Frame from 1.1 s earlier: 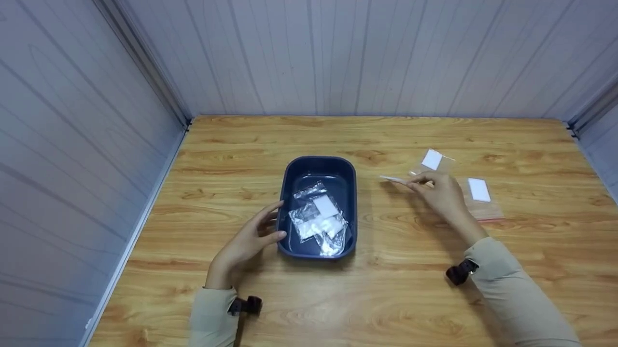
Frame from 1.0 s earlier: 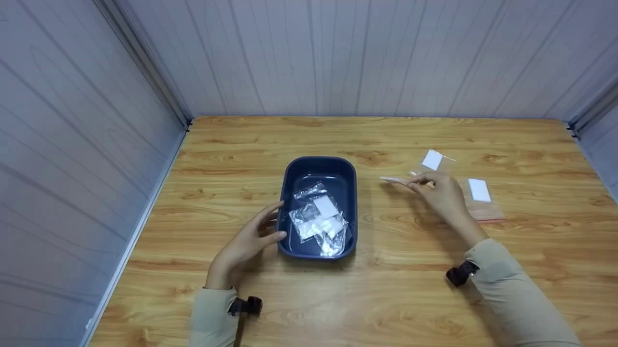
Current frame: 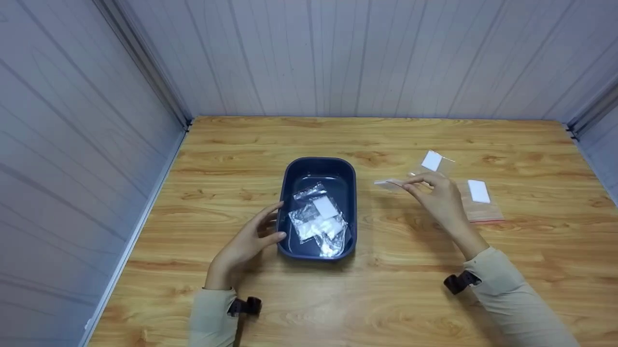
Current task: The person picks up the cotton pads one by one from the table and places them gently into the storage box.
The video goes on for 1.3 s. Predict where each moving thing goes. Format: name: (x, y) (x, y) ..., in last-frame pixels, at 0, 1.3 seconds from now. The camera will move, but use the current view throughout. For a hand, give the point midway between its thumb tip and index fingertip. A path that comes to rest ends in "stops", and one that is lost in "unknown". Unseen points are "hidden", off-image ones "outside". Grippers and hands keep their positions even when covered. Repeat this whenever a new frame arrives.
cotton pad in clear zip bag: (394, 184) (376, 174)
right hand: (401, 183) (383, 173)

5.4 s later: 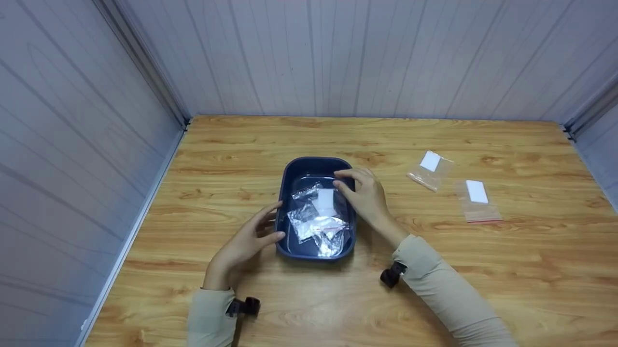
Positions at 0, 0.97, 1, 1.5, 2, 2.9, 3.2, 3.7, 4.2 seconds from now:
right hand: (332, 176) (352, 173) (352, 173) (362, 172) (369, 172) (391, 169) (400, 167) (410, 168) (418, 170)

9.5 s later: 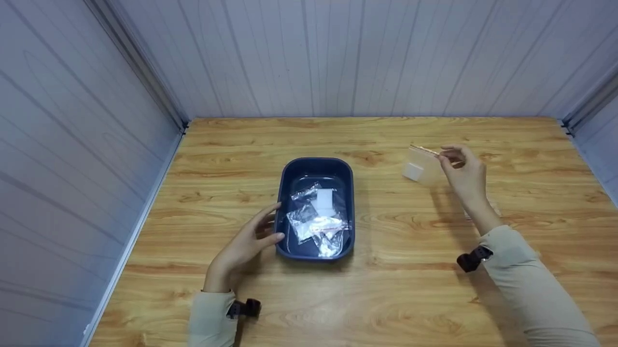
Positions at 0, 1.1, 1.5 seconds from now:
cotton pad in clear zip bag: (419, 165) (394, 181) (383, 179)
right hand: (438, 150) (408, 157) (398, 156)

